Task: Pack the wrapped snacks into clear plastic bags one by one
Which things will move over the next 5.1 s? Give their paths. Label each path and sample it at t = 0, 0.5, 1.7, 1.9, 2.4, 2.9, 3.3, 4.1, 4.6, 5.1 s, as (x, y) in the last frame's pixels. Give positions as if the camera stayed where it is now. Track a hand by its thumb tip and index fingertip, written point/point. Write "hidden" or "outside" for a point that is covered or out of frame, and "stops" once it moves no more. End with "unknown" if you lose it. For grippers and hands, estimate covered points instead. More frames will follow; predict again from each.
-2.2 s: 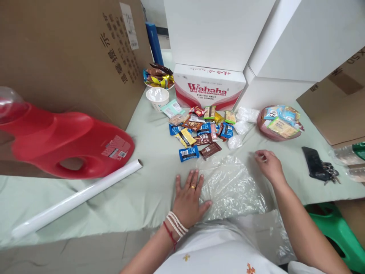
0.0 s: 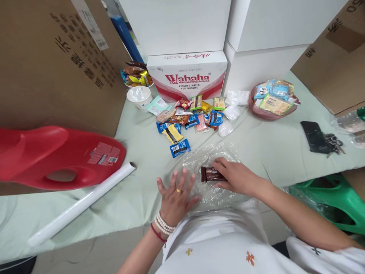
clear plastic bag: (212, 175) (213, 177) (215, 169) (216, 170) (215, 169) (212, 170) (215, 165) (204, 162) (240, 149) (293, 138)
dark brown snack packets: (212, 174) (216, 174) (211, 169) (213, 171) (211, 171) (209, 170) (215, 165) (202, 162) (239, 151) (293, 139)
left hand: (197, 192)/(196, 173) (188, 200)/(189, 201) (200, 177)/(208, 173) (191, 177)/(199, 175) (197, 176)/(190, 190) (194, 181)/(193, 187) (207, 168)/(208, 167) (199, 165)/(198, 160) (182, 179)/(179, 176) (185, 187)/(186, 184)
right hand: (218, 185)/(212, 168) (243, 193)/(239, 194) (223, 178)/(208, 175) (224, 180)/(208, 177) (222, 179)/(206, 179) (221, 185)/(209, 182) (226, 172)/(220, 164) (200, 177)/(201, 166) (258, 147)/(248, 143) (307, 116)/(305, 113)

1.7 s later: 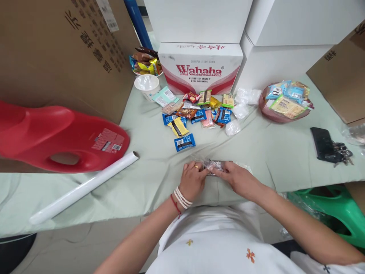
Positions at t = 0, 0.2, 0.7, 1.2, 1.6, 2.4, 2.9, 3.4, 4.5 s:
clear plastic bag: (220, 167) (221, 168) (220, 167) (218, 168) (221, 163) (208, 159) (247, 149) (302, 143) (350, 101)
dark brown snack packets: (214, 167) (216, 168) (214, 168) (213, 168) (218, 163) (206, 159) (245, 151) (302, 144) (351, 101)
left hand: (203, 173)/(211, 171) (194, 172)/(202, 172) (200, 172)/(192, 185) (197, 177)/(195, 182) (211, 165)/(212, 164) (203, 161)/(203, 156) (185, 174)/(182, 170) (187, 182)/(188, 179) (190, 182)/(191, 180)
right hand: (226, 176)/(211, 173) (226, 179)/(211, 174) (225, 177)/(208, 176) (224, 184)/(212, 179) (231, 171)/(224, 163) (203, 173)/(204, 162) (265, 149)/(255, 144) (320, 121)/(318, 118) (356, 99)/(358, 89)

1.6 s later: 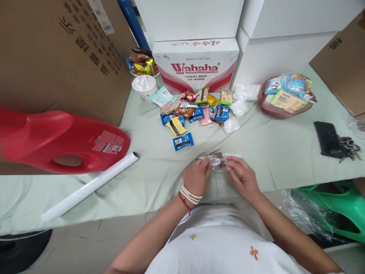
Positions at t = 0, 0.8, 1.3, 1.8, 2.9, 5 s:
clear plastic bag: (218, 161) (207, 157) (245, 146) (304, 139) (357, 92) (327, 62)
dark brown snack packets: (217, 161) (205, 157) (244, 148) (304, 139) (358, 92) (327, 62)
left hand: (209, 164)/(210, 162) (201, 160)/(201, 155) (183, 173)/(181, 169) (186, 180)/(187, 177) (189, 181)/(190, 179) (181, 184)/(183, 182)
right hand: (229, 169)/(222, 161) (201, 172)/(203, 161) (264, 146)/(254, 141) (323, 115)/(321, 112) (363, 90)/outside (358, 50)/(334, 55)

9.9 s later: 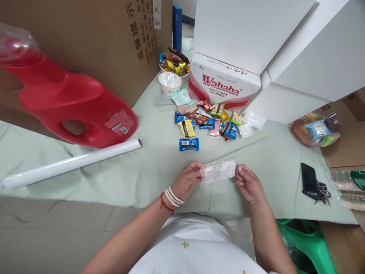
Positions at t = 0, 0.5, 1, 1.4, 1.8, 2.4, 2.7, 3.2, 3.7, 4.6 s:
clear plastic bag: (218, 171) (214, 171) (225, 163) (225, 163) (224, 165) (225, 164) (224, 164) (222, 165) (223, 168) (215, 178)
left hand: (205, 171)/(201, 172) (197, 167)/(192, 171) (202, 174)/(201, 178) (205, 180)/(205, 183) (208, 175)/(206, 183) (217, 181)/(212, 184) (213, 177)/(209, 182) (205, 175)/(203, 181) (211, 165)/(208, 171) (211, 160)/(211, 163)
right hand: (239, 168)/(241, 172) (232, 165)/(232, 166) (231, 165)/(226, 173) (217, 172)/(218, 176) (220, 172)/(219, 176) (220, 180)/(219, 182) (222, 179)/(221, 184) (223, 174)/(222, 178) (230, 189)/(227, 192) (221, 167)/(220, 171)

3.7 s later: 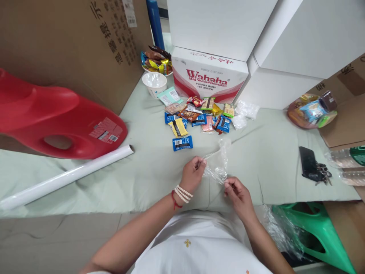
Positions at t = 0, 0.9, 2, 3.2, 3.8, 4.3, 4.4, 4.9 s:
clear plastic bag: (217, 163) (211, 174) (213, 169) (215, 162) (234, 154) (225, 153) (225, 153) (236, 162)
left hand: (206, 161)/(204, 167) (206, 156)/(207, 159) (203, 178)/(200, 179) (196, 168)/(198, 161) (214, 145)/(213, 152) (193, 149)/(189, 150) (197, 154)/(196, 150) (210, 159)/(208, 145)
right hand: (227, 183)/(225, 185) (216, 162)/(216, 166) (227, 144)/(229, 148) (227, 164)/(227, 170) (246, 159)/(242, 159) (238, 144)/(236, 151) (235, 145)/(234, 152) (248, 154)/(246, 160)

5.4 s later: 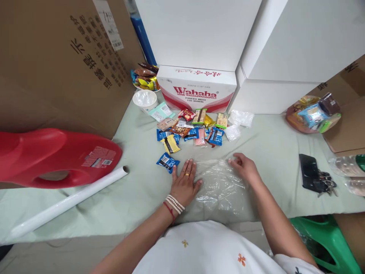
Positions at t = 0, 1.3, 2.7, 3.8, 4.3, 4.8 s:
clear plastic bag: (220, 187) (215, 186) (215, 186) (215, 186) (215, 186) (211, 184)
orange-brown snack packet: (181, 131) (178, 127) (185, 144) (209, 177) (209, 181) (212, 182)
yellow snack packet: (171, 144) (171, 144) (176, 148) hidden hidden (210, 173)
left hand: (200, 179)/(197, 163) (198, 182)/(196, 165) (199, 190)/(199, 173) (199, 189)/(195, 168) (189, 195)/(195, 176) (186, 205)/(189, 206)
right hand: (232, 159)/(234, 158) (179, 132)/(178, 127) (187, 143)/(188, 145) (214, 183)/(206, 170) (216, 190)/(207, 175) (237, 205)/(232, 206)

